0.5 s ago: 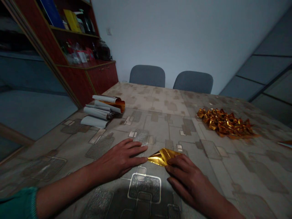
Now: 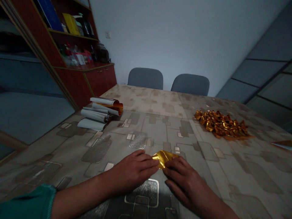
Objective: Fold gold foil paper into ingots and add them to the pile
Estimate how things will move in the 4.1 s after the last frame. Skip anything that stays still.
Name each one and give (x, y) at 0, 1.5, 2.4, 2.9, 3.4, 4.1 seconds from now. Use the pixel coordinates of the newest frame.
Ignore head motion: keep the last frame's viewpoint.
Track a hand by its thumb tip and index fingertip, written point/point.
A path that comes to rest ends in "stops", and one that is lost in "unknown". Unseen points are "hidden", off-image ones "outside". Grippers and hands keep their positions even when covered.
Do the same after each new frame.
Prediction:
gold foil paper sheet: (163, 158) (160, 166) (160, 171) (164, 151) (159, 155) (163, 177)
left hand: (153, 173)/(161, 171) (159, 156)/(158, 165) (159, 158)/(157, 167) (141, 133)/(154, 140) (153, 146)/(158, 151) (164, 167)/(159, 182)
right hand: (167, 181)/(162, 180) (159, 158)/(164, 162) (161, 161)/(163, 166) (170, 146)/(173, 155) (164, 150)/(168, 159) (156, 163)/(161, 166)

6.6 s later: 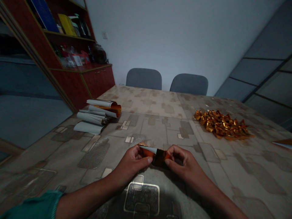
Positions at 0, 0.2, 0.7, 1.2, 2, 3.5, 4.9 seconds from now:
gold foil paper sheet: (158, 157) (158, 155) (159, 160) (162, 165) (159, 165) (161, 164) (162, 167)
left hand: (155, 157)/(150, 153) (154, 155)/(150, 152) (151, 160)/(151, 162) (154, 171)/(155, 172) (145, 174)/(150, 179) (150, 184)/(162, 175) (148, 188)/(166, 176)
right hand: (165, 160)/(170, 162) (166, 160)/(170, 163) (172, 160)/(170, 164) (172, 162)/(170, 166) (165, 172)/(166, 175) (168, 162)/(169, 164) (165, 164)/(166, 166)

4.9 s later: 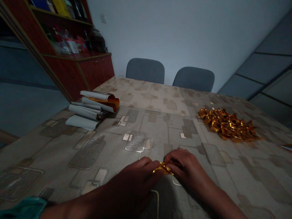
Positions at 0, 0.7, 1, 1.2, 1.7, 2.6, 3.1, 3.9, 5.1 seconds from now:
right hand: (166, 166)/(167, 168) (165, 165)/(167, 167) (171, 165)/(171, 166) (171, 168)/(170, 171) (174, 177)/(163, 168) (178, 194)/(166, 174) (177, 198)/(167, 175) (169, 165)/(164, 162) (174, 169)/(172, 173)

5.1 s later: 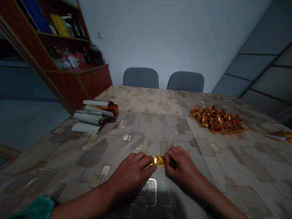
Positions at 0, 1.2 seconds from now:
left hand: (149, 173)/(157, 167) (155, 161)/(153, 157)

